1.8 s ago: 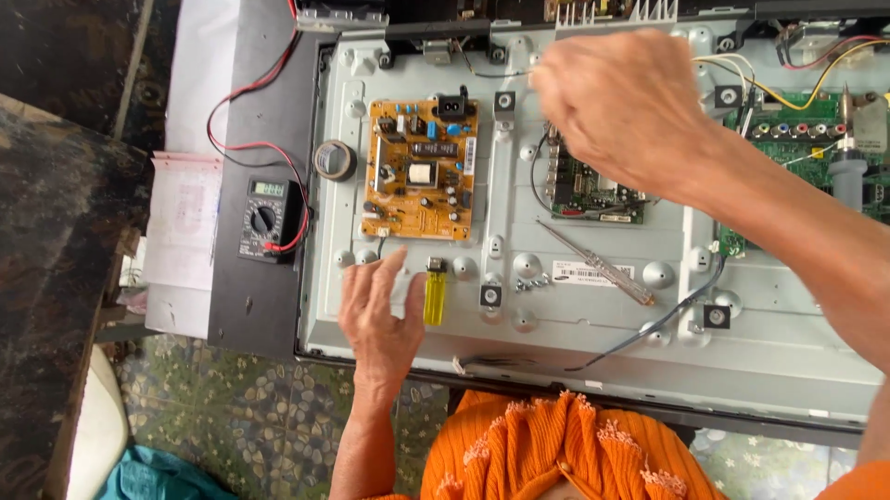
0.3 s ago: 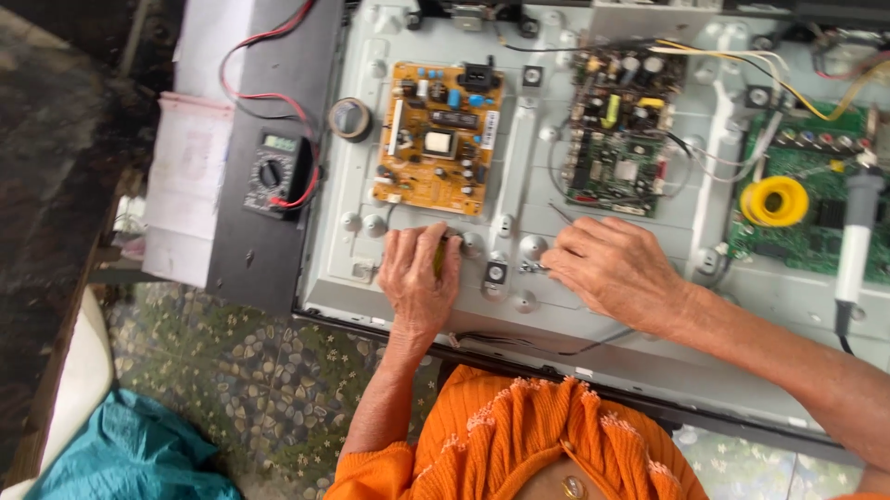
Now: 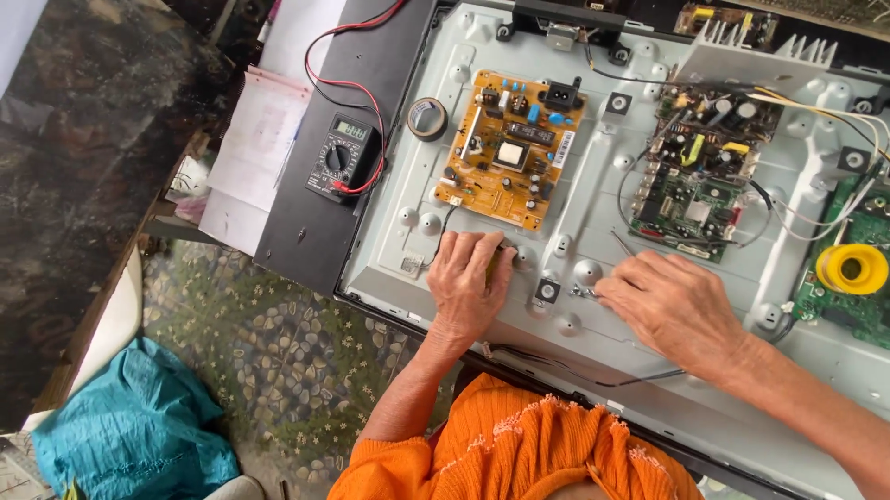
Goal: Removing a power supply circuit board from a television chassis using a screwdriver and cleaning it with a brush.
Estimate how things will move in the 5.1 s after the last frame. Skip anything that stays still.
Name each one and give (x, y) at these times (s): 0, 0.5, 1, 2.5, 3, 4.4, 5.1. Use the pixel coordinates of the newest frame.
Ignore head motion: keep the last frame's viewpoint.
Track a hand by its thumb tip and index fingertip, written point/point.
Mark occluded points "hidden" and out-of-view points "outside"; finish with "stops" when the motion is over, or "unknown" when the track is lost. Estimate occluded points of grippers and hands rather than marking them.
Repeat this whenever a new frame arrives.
right hand: (606, 295)/(604, 287) (603, 290)/(617, 296) (610, 294)/(625, 300) outside outside outside outside

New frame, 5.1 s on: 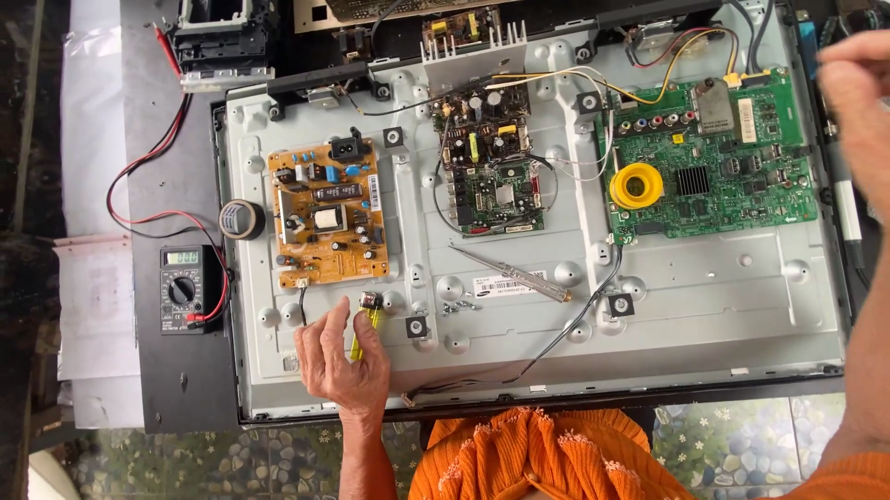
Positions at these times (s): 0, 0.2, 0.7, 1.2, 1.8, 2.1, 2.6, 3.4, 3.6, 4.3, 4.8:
thin black wire with yellow lead: (424, 101) (424, 101) (452, 95) (441, 99) (422, 104) (426, 104) (428, 103) (434, 98) (430, 99) (437, 91) (432, 97)
left hand: (359, 311)/(343, 304) (384, 268)/(351, 246) (413, 202)/(412, 129) (377, 150)/(380, 130) (389, 149)/(392, 132) (390, 148)/(390, 134) (387, 139)/(392, 134) (384, 139)/(390, 134) (383, 141)/(389, 139) (376, 144)/(390, 136) (392, 137)/(396, 126)
right hand: (835, 66)/(823, 56) (639, 50)/(631, 70) (473, 97)/(481, 83) (476, 93)/(477, 83) (450, 97)/(447, 104) (460, 89)/(464, 100) (548, 73)/(547, 59) (516, 72)/(518, 82) (496, 87)/(492, 71) (487, 82)/(502, 83) (477, 92)/(490, 82)

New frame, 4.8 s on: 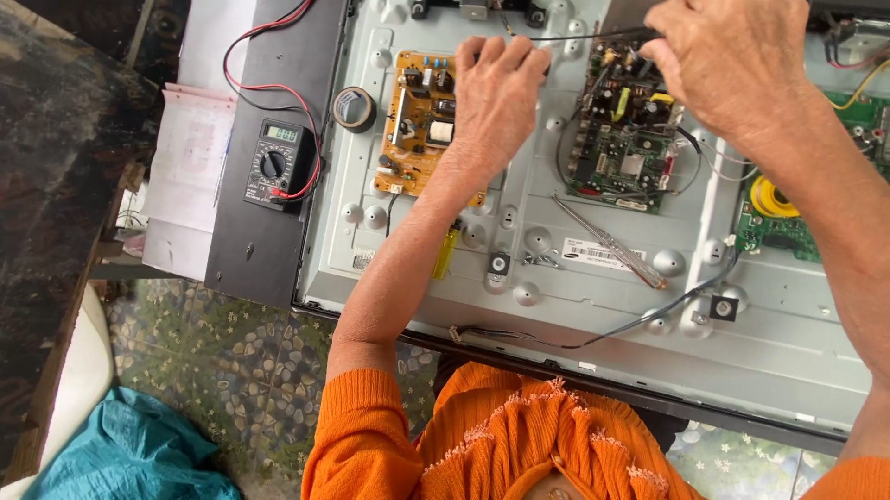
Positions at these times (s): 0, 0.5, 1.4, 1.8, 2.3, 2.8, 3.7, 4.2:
clear-handled tester screwdriver: (613, 244) (613, 244) (613, 244) (613, 244) (613, 244) (623, 249) (662, 225) (738, 235)
left hand: (531, 69)/(541, 58) (540, 66)/(530, 73) (537, 73)/(538, 60) (548, 78)/(562, 39) (477, 183)/(489, 225) (482, 260)/(502, 261) (450, 271)/(429, 258) (450, 252)/(433, 249)
right hand: (644, 44)/(664, 35) (530, 199)/(528, 208) unknown

